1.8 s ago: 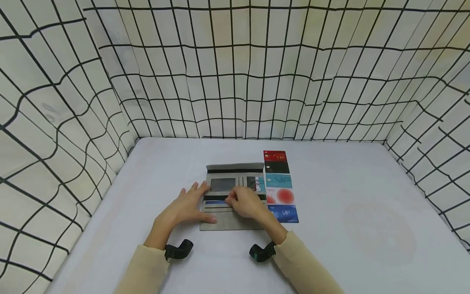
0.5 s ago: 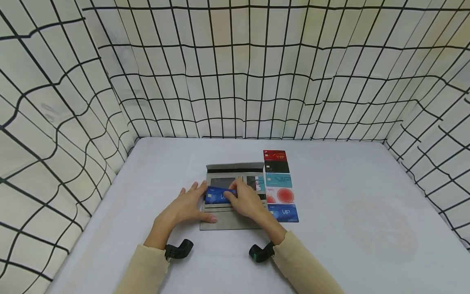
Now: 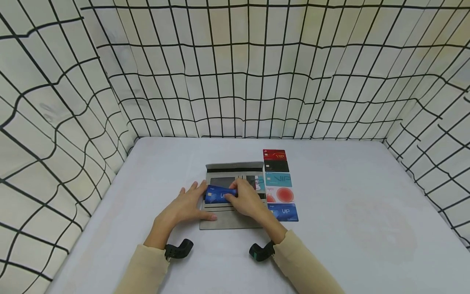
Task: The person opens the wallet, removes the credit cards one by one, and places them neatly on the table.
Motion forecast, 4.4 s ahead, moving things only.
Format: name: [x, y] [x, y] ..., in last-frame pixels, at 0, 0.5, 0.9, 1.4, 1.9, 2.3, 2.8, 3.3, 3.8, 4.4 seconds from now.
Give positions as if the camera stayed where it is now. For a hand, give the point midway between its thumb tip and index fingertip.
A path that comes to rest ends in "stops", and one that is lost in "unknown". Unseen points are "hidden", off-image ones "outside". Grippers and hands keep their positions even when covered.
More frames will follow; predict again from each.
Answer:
blue VIP card: [220, 194] [219, 195] [220, 194] [220, 195] [220, 195] [225, 186] [242, 171] [267, 157] [291, 152] [300, 154]
right hand: [219, 192] [219, 192] [219, 193] [219, 193] [219, 192] [222, 187] [237, 173] [265, 161] [290, 154] [299, 156]

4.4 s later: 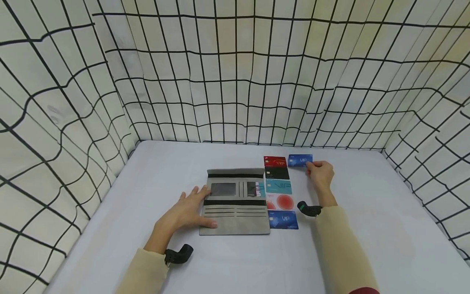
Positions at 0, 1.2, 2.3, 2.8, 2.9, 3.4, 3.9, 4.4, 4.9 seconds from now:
right hand: [300, 163] [299, 166] [299, 167] [295, 166] [291, 165] [263, 170] [245, 183] stops

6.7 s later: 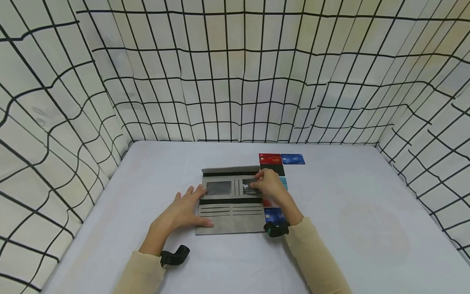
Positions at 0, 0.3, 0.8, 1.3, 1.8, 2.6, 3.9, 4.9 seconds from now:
black card with white Vip lettering: [250, 186] [250, 186] [251, 187] [256, 185] [269, 174] [294, 161] [298, 170] [298, 171]
right hand: [244, 181] [246, 183] [246, 184] [254, 183] [269, 171] [294, 162] [300, 172] [301, 169]

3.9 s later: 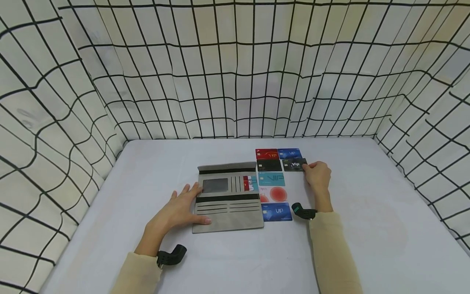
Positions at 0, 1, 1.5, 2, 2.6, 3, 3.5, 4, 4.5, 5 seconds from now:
right hand: [297, 167] [298, 164] [295, 160] [292, 160] [290, 161] [289, 161] [288, 162] [288, 163] [287, 163] [281, 160]

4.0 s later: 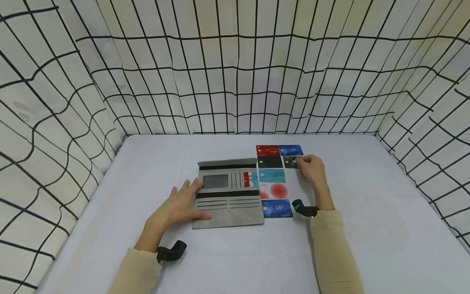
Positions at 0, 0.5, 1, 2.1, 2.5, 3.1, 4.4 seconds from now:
right hand: [289, 160] [288, 160] [282, 157] [236, 174] [236, 175] [236, 173] [249, 172]

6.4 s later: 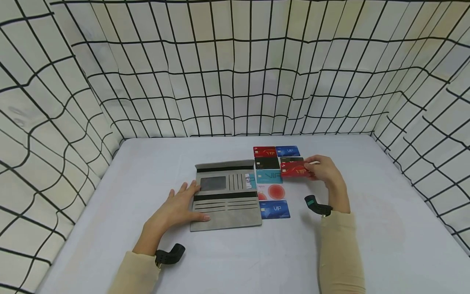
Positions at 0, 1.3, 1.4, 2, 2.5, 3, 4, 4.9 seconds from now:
red VIP card: [295, 169] [296, 174] [296, 175] [295, 173] [295, 173] [295, 174] [294, 175] [289, 178]
right hand: [295, 163] [296, 167] [296, 166] [296, 165] [296, 164] [295, 168] [293, 168] [268, 163]

